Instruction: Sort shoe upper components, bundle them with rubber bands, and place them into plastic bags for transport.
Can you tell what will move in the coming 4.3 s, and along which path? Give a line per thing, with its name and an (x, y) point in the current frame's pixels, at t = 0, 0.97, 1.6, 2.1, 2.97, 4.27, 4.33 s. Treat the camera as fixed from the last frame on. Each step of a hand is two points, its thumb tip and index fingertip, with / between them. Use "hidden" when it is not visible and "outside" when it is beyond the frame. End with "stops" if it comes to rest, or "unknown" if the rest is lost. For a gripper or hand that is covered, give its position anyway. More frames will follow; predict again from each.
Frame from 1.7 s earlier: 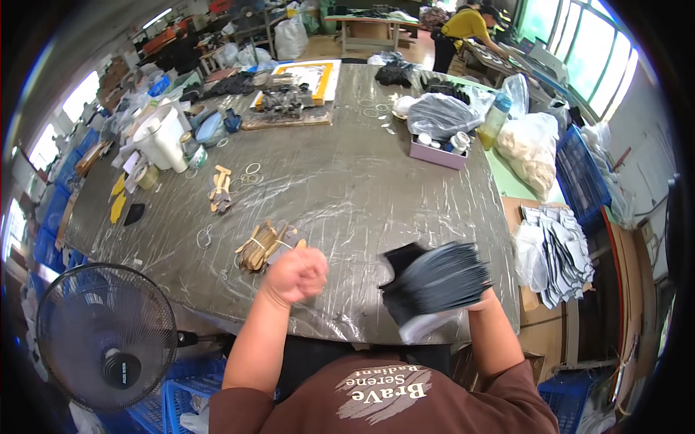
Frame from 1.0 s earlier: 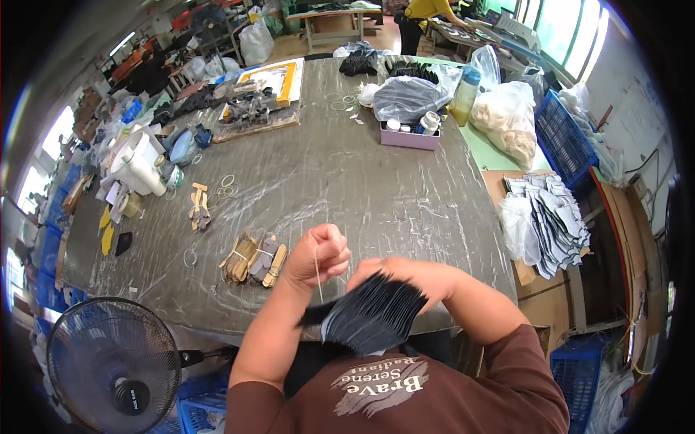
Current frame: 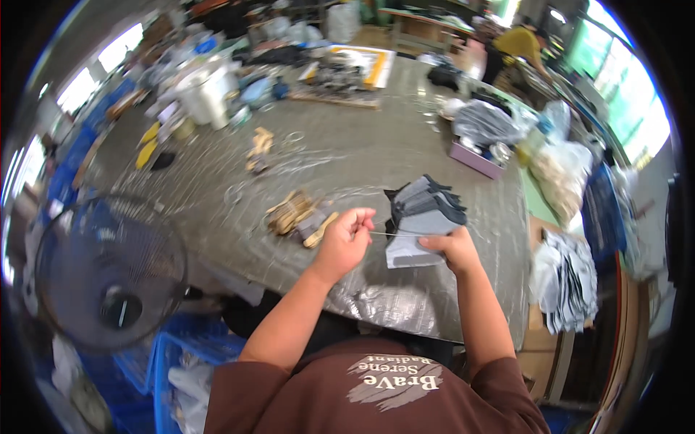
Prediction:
stack of black and grey shoe uppers: (421, 220) (223, 415) (212, 394) (184, 390) hidden hidden hidden
cardboard sheet with piled grey shoe uppers: (565, 280) (565, 280) (565, 280) (565, 280) (565, 280) (450, 246) (452, 247)
small crumpled clear plastic bag: (543, 273) (543, 273) (543, 273) (543, 273) (543, 273) (387, 197) (392, 195)
left hand: (364, 238)/(374, 218) (223, 424)/(224, 404) (208, 405)/(189, 396) (170, 412)/(147, 420) (176, 239)/(179, 229) (382, 209)/(394, 203) (392, 202)/(402, 193)
right hand: (420, 245)/(421, 220) (231, 393)/(207, 383) (199, 360)/(195, 361) (181, 347)/(178, 349) (137, 262)/(134, 258) (470, 314)/(471, 306) (471, 316)/(472, 306)

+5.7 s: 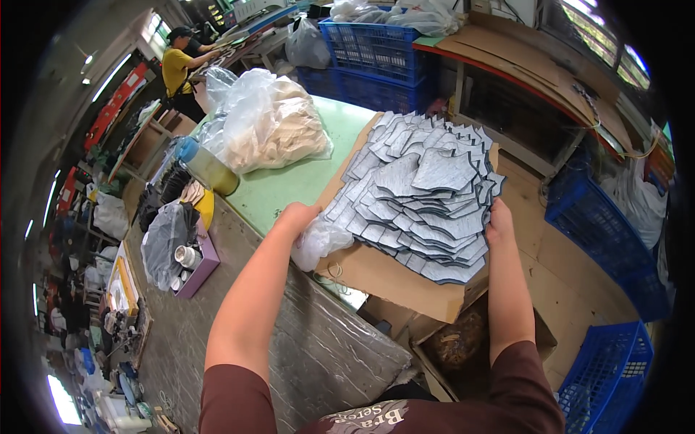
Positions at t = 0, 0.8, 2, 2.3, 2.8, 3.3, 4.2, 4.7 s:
small crumpled clear plastic bag: (320, 241) (289, 231) (278, 262) (119, 183) outside outside hidden hidden
bunch of grey adhesive strips with tan backing: hidden hidden (296, 375) (296, 375) (296, 375) (296, 375) (303, 410) (483, 314)
grey shoe upper piece: (443, 171) (457, 153) (434, 153) (436, 159) stops
grey shoe upper piece: (397, 176) (392, 156) (375, 196) hidden hidden hidden (364, 169) (364, 169)
left hand: (318, 209)/(309, 223) (293, 182)/(276, 201) (276, 258)/(264, 243) (187, 263)/(169, 248) outside outside (354, 393)/(335, 382) (498, 308)/(493, 299)
right hand: (486, 204)/(481, 195) (518, 209)/(513, 185) (509, 203)/(501, 197) (507, 197)/(505, 197) (501, 189)/(504, 195) (524, 251)/(519, 253) (509, 308)/(486, 308) (513, 290)/(492, 285)

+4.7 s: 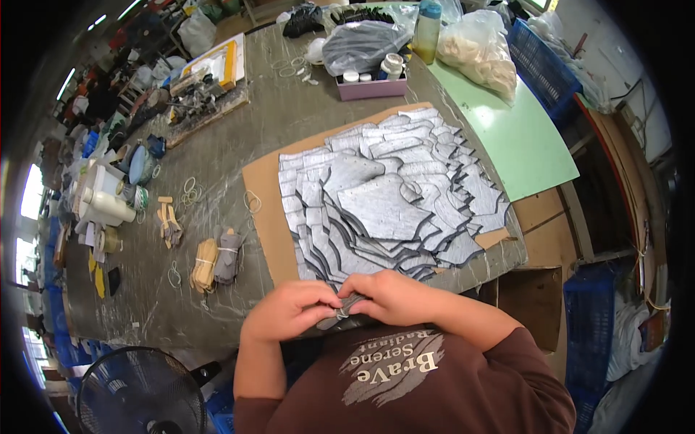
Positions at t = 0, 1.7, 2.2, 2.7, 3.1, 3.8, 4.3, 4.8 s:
bunch of grey adhesive strips with tan backing: (341, 308) (359, 283) (337, 268) (355, 267) (353, 283) (322, 228) (318, 279) (361, 281)
small white rubber band: (341, 312) (238, 289) stops
grey shoe upper piece: (382, 209) (382, 209) (382, 209) (382, 209) (382, 209) (378, 210) (376, 247) (375, 253)
left hand: (330, 309)/(333, 303) (228, 288)/(228, 284) (299, 285)/(299, 272) (335, 276)/(337, 258) (363, 308)/(354, 245) (342, 220)/(336, 216) (330, 256)/(333, 250) (398, 307)/(369, 248)
right hand: (351, 312)/(346, 298) (371, 286)/(367, 278) (354, 275)/(347, 274) (359, 282)/(350, 260) (350, 296)/(346, 277) (389, 250)/(384, 195) (392, 270)/(383, 238) (383, 277)/(381, 270)

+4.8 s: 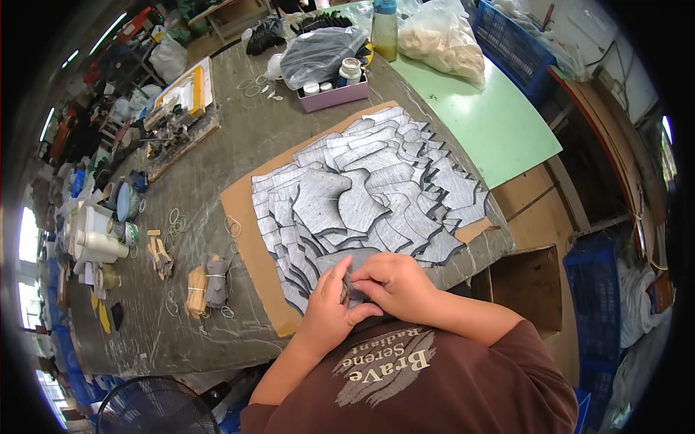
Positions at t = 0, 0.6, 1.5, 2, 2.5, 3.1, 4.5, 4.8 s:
bunch of grey adhesive strips with tan backing: (344, 291) (335, 305) (296, 326) (293, 321) (296, 318) stops
grey shoe upper piece: (350, 264) (350, 264) (349, 308) stops
grey adhesive strip: hidden (349, 288) (335, 301) stops
left hand: (380, 313)/(345, 259) (351, 294)/(348, 272) (309, 314)/(305, 311) (314, 316)/(313, 316) stops
right hand: (360, 286)/(358, 280) (358, 287)/(357, 290) (373, 311)/(376, 295) (370, 312)/(363, 301) (370, 310)/(364, 299) (372, 308)/(358, 296) (377, 308)/(360, 294) (372, 309)/(361, 296)

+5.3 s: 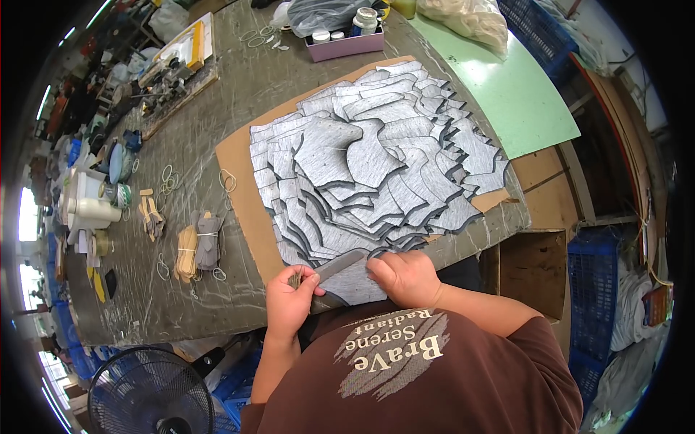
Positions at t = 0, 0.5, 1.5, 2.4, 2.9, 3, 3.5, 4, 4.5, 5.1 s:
cardboard sheet with piled grey shoe uppers: (359, 168) (359, 168) (355, 169) (320, 190) stops
bunch of grey adhesive strips with tan backing: (295, 281) (302, 278) (244, 232) (262, 258) (263, 253) (264, 252) (266, 245) (326, 265) (333, 258) (311, 287)
grey shoe upper piece: (350, 279) (348, 277) (472, 131) (472, 153) stops
grey shoe upper piece: (327, 150) (327, 150) (327, 150) (264, 191) (293, 228) (303, 236) (303, 242) (308, 239) stops
grey adhesive strip: (340, 264) (341, 259) (470, 109) (466, 135) (461, 132) stops
left hand: (315, 277)/(315, 276) (312, 275)/(308, 271) (256, 227)/(246, 222) (268, 252)/(256, 223) (296, 269)/(297, 264) (322, 281)/(316, 277) (280, 242)/(273, 224) (336, 270)/(326, 235) (336, 270)/(329, 232) (303, 254)/(312, 244)
right hand: (380, 275)/(368, 262) (376, 276)/(368, 259) (485, 135)/(489, 141) (487, 156)/(494, 160) (373, 284)/(363, 269) (375, 276)/(369, 261) (351, 284)/(335, 272) (344, 268)/(342, 261) (341, 261)/(344, 260) (351, 250)/(353, 251)

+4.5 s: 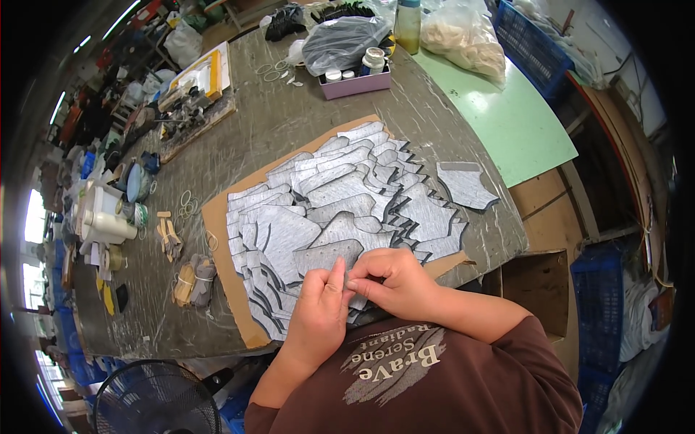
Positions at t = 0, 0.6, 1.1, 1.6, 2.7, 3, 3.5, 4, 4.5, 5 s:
bunch of grey adhesive strips with tan backing: (345, 282) (326, 308) (285, 295) (272, 291) (284, 264) (295, 289) (321, 294) (351, 287) (344, 295) (283, 299)
grey shoe upper piece: (326, 260) (326, 260) (326, 260) (326, 260) (335, 278) (348, 277) (470, 192) stops
grey adhesive strip: hidden (362, 288) (338, 271) (320, 258) (330, 254) (339, 260) (463, 170) stops
grey adhesive strip: hidden hidden hidden hidden hidden hidden hidden hidden (352, 292) (305, 247)
left hand: (348, 294)/(342, 259) (319, 279)/(326, 270) (311, 287)/(304, 280) (290, 270)/(288, 270) (301, 263)/(296, 261) (308, 270)/(304, 259) (328, 274)/(333, 259) (394, 319)/(345, 238) (349, 274)/(343, 250) (285, 270)/(279, 268)
right hand: (353, 285)/(355, 285) (362, 274)/(364, 276) (389, 245)/(394, 247) (396, 245)/(398, 245) (363, 284)/(360, 271) (369, 267)/(373, 253) (476, 173)/(481, 163) (356, 295)/(354, 292) (358, 286)/(360, 291) (386, 221)/(386, 217)

